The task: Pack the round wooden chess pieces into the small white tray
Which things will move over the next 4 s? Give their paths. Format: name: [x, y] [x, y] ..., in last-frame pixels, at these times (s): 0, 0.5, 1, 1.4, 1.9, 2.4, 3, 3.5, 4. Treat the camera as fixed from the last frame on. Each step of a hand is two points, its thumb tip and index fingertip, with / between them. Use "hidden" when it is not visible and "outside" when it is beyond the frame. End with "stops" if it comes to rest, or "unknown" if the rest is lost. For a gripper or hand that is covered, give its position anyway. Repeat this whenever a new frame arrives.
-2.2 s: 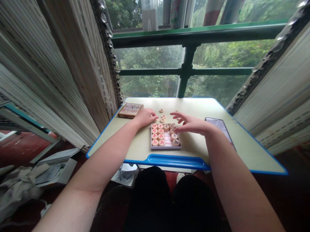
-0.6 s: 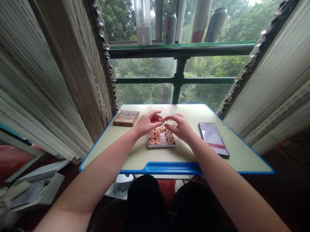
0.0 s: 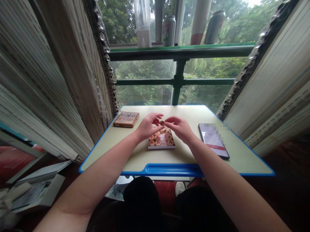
round wooden chess piece: [162, 122] [163, 123] [162, 128] [162, 127] [162, 130] [162, 130] [163, 133] stops
left hand: [164, 126]/[164, 116] [163, 126]/[164, 121] [163, 130]/[161, 127] [163, 129]/[161, 126] [163, 132]/[161, 129] [162, 131]/[161, 129] [155, 129]/[158, 131] stops
right hand: [164, 123]/[165, 122] [166, 123]/[165, 122] [167, 125]/[165, 126] [165, 129]/[164, 127] [165, 131]/[163, 129] [162, 132]/[162, 128] [161, 135]/[162, 132] [160, 135]/[162, 133] [161, 135]/[162, 136]

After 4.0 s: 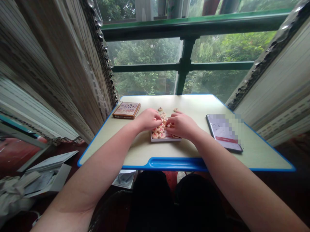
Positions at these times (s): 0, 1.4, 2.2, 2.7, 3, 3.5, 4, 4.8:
round wooden chess piece: hidden hidden [180, 115] [178, 115] [175, 113] [168, 118] [169, 115] [176, 112]
left hand: [159, 121]/[161, 124] [158, 117]/[160, 117] [154, 113]/[156, 118] [155, 114]/[156, 118] [155, 113]/[156, 118] [160, 113]/[159, 116] [161, 112]/[159, 112] [158, 107]/[151, 125]
right hand: [166, 127]/[166, 128] [179, 113]/[174, 112] [180, 116]/[178, 113] [180, 116]/[180, 116] [175, 113]/[174, 113] [168, 119]/[169, 118] [168, 115]/[168, 114] [174, 111]/[175, 116]

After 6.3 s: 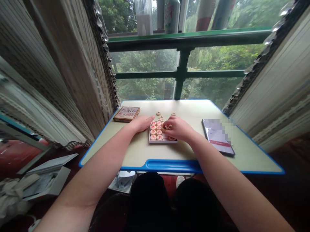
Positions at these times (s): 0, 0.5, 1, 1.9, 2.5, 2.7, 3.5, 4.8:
left hand: [155, 115]/[149, 127] [157, 115]/[149, 128] [158, 116]/[148, 128] [160, 116]/[162, 118] [155, 110]/[153, 119] [153, 109]/[152, 116] [151, 111]/[154, 105] [151, 114]/[154, 113]
right hand: [163, 129]/[163, 127] [163, 129]/[164, 127] [164, 129]/[164, 127] [172, 112]/[169, 115] [180, 119]/[176, 117] [179, 118]/[175, 117] [174, 117]/[173, 116] [172, 114]/[170, 112]

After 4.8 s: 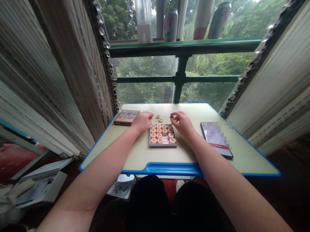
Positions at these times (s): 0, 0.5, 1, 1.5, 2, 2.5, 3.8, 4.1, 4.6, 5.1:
round wooden chess piece: [173, 117] [173, 115] [171, 117] [168, 119] [166, 117] [167, 124] [165, 133] [165, 134] stops
round wooden chess piece: [152, 117] [152, 117] [154, 118] [157, 121] [159, 121] [159, 121] [155, 120] stops
left hand: [151, 118]/[154, 117] [152, 119]/[154, 117] [155, 118]/[157, 117] [158, 122]/[161, 121] [161, 125]/[165, 121] [158, 125]/[162, 123] [156, 123]/[158, 121] stops
right hand: [172, 118]/[170, 116] [174, 113]/[170, 112] [172, 110]/[172, 119] [168, 114]/[168, 117] [166, 116]/[165, 115] [166, 127]/[166, 123] [166, 138]/[165, 135] [165, 139]/[164, 137] stops

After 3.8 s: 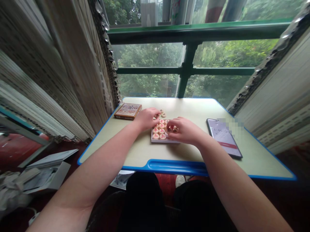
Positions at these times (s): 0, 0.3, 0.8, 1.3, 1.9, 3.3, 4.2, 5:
round wooden chess piece: [158, 114] [158, 114] [158, 114] [158, 115] [162, 114] [169, 116] [168, 120] [169, 120]
left hand: [159, 117]/[161, 116] [158, 118]/[160, 116] [158, 118]/[160, 116] [158, 118]/[160, 116] [163, 117]/[165, 112] [169, 121]/[169, 115] [168, 123]/[170, 118] [170, 124]/[170, 120]
right hand: [169, 134]/[168, 131] [168, 135]/[167, 133] [169, 134]/[167, 135] [169, 134]/[168, 134] [171, 122]/[169, 122] [171, 118]/[171, 121] [177, 111]/[176, 117] [175, 114]/[174, 119]

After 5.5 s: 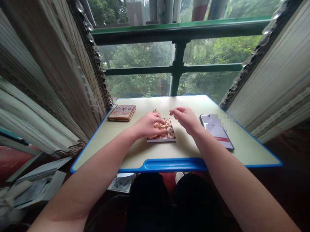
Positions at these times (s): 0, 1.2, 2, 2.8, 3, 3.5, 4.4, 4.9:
round wooden chess piece: [164, 126] [163, 130] [164, 136] stops
round wooden chess piece: hidden hidden [160, 115] [160, 115] [160, 115] [160, 115] [160, 115] [163, 109]
left hand: [164, 131]/[165, 127] [164, 130]/[164, 131] [149, 115]/[156, 117] [155, 107]/[162, 117] [156, 107]/[161, 116] [156, 107]/[160, 116] [160, 112]/[161, 116] [160, 112]/[163, 109]
right hand: [171, 111]/[169, 116] [171, 112]/[169, 117] [170, 115]/[168, 117] [166, 114]/[162, 114] [165, 114]/[162, 116] [164, 113]/[160, 115] [164, 112]/[160, 116] [166, 112]/[163, 107]

